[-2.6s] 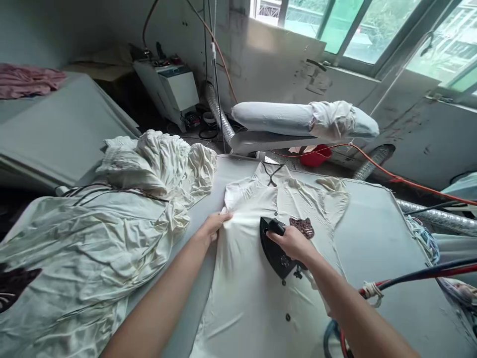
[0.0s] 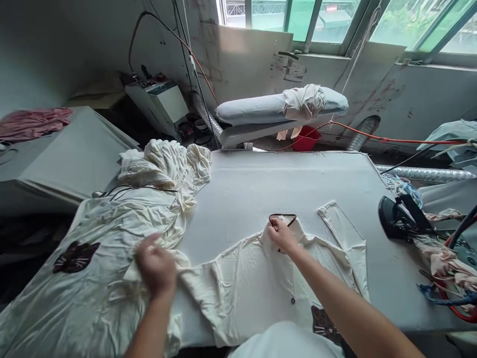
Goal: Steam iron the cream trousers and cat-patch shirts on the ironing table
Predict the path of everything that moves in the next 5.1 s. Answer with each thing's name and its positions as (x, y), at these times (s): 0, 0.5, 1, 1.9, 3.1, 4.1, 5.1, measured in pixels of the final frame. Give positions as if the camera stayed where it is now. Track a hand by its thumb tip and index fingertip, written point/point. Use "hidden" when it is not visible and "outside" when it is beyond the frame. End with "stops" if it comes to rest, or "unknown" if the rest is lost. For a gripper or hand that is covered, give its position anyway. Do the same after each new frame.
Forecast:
black steam iron: (399, 218) (399, 218) (399, 218) (399, 218) (399, 218) hidden (311, 249)
cream cat-patch shirt: (276, 288) (278, 270) (298, 273) (278, 286) (287, 266) (295, 284) (287, 276)
left hand: (168, 245)/(170, 235) (227, 235)/(224, 239) (293, 208)/(289, 214) (254, 255)/(261, 249) (252, 224)/(248, 229) (275, 261)/(276, 262) (291, 216)/(290, 214)
right hand: (269, 227)/(267, 223) (272, 208)/(270, 208) (349, 246)/(355, 250) (315, 253)/(305, 243) (266, 223)/(264, 235) unknown

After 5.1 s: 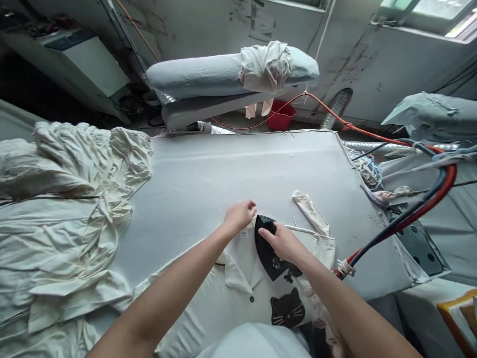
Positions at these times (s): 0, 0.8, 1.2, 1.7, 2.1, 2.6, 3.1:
black steam iron: (274, 249) (242, 276) (220, 251) (216, 262) (183, 258) (273, 223) (248, 298)
cream cat-patch shirt: (242, 293) (220, 301) (219, 305) (221, 307) (232, 302) (244, 278) (244, 278)
left hand: (252, 215)/(252, 212) (216, 233)/(219, 235) (141, 285)/(130, 307) (141, 286)/(131, 307) (149, 275)/(139, 292) (225, 221)/(226, 218) (260, 214)/(263, 206)
right hand: (262, 229)/(268, 234) (219, 285)/(230, 281) (198, 243)/(211, 244) (192, 288)/(208, 273) (155, 305)/(173, 285) (260, 206)/(266, 212) (231, 343)/(239, 328)

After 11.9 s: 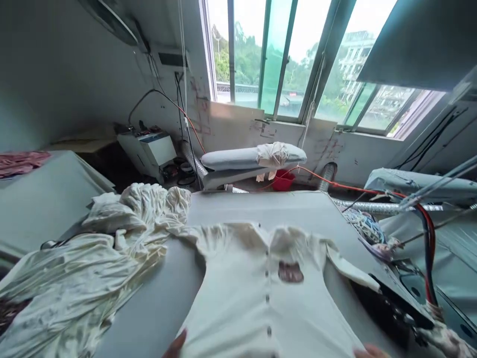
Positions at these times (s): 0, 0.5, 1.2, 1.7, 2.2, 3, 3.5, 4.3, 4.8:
cream cat-patch shirt: (267, 293) (274, 208) (261, 272) (260, 274) (262, 276) (254, 277) (260, 276) (264, 279) (263, 275)

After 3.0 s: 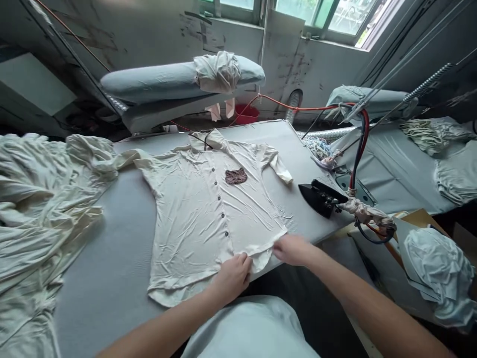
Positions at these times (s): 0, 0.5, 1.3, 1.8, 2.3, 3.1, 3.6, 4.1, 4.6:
black steam iron: (323, 198) (323, 198) (323, 198) (323, 198) (314, 205) (290, 252) (255, 267) (200, 297) (185, 268)
cream cat-patch shirt: (212, 214) (217, 211) (223, 212) (221, 210) (221, 215) (225, 217) (222, 211) (212, 218) (205, 214)
left hand: (246, 276)/(250, 269) (272, 258)/(268, 260) (280, 250)/(278, 251) (280, 229)/(280, 226) (258, 222)/(255, 213) (185, 293)/(169, 301) (155, 302)/(142, 304) (136, 308)/(142, 304) (157, 209)/(152, 218)
right hand: (276, 255)/(276, 258) (282, 237)/(277, 238) (287, 229)/(284, 231) (287, 227)/(289, 231) (298, 195)/(300, 199) (272, 259)/(284, 257) (230, 278)/(247, 275) (162, 317)/(178, 313) (141, 287)/(163, 281)

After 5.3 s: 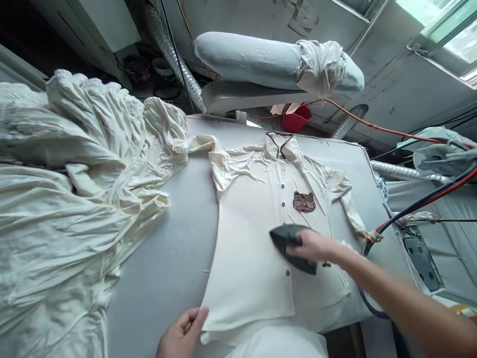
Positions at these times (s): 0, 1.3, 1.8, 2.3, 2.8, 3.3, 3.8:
black steam iron: (298, 247) (386, 263) stops
cream cat-patch shirt: (276, 234) hidden (288, 319) (268, 301) (278, 290) (267, 298) (267, 299)

